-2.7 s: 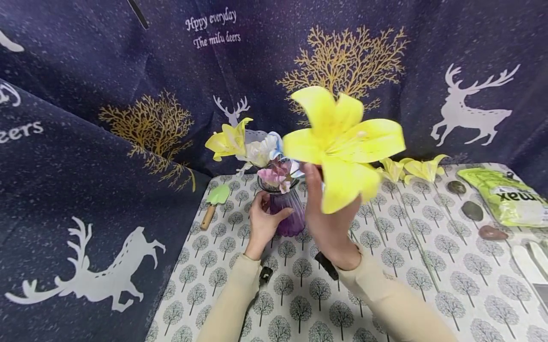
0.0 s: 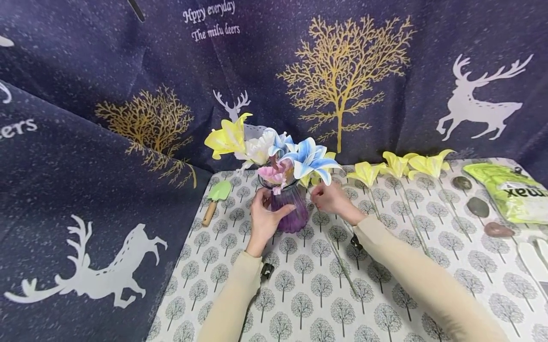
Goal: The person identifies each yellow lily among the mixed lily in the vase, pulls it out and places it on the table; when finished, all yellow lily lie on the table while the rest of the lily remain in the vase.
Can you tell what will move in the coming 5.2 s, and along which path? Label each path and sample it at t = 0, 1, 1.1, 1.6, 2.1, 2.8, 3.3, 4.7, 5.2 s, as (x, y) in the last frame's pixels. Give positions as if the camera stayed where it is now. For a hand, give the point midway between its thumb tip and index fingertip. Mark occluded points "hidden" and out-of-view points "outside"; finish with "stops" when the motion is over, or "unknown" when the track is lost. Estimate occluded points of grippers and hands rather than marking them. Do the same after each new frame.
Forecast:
yellow lily with green stem: (228, 138) (228, 138) (228, 138) (228, 138) (228, 138) (228, 137) (227, 134) (340, 87) (466, 82)
right hand: (313, 201) (315, 211) (312, 211) (285, 224) (249, 177) (252, 165) (249, 164) (304, 130) (373, 114)

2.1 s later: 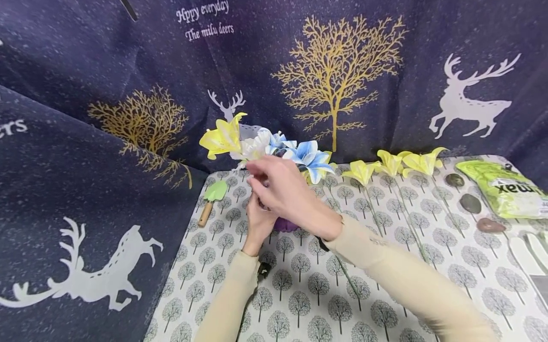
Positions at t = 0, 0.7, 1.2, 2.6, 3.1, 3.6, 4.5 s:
yellow lily with green stem: (223, 138) (223, 137) (222, 134) (334, 86) (456, 81) (543, 74) (519, 115)
right hand: (245, 176) (248, 165) (245, 164) (298, 128) (366, 112) (452, 109) (488, 154)

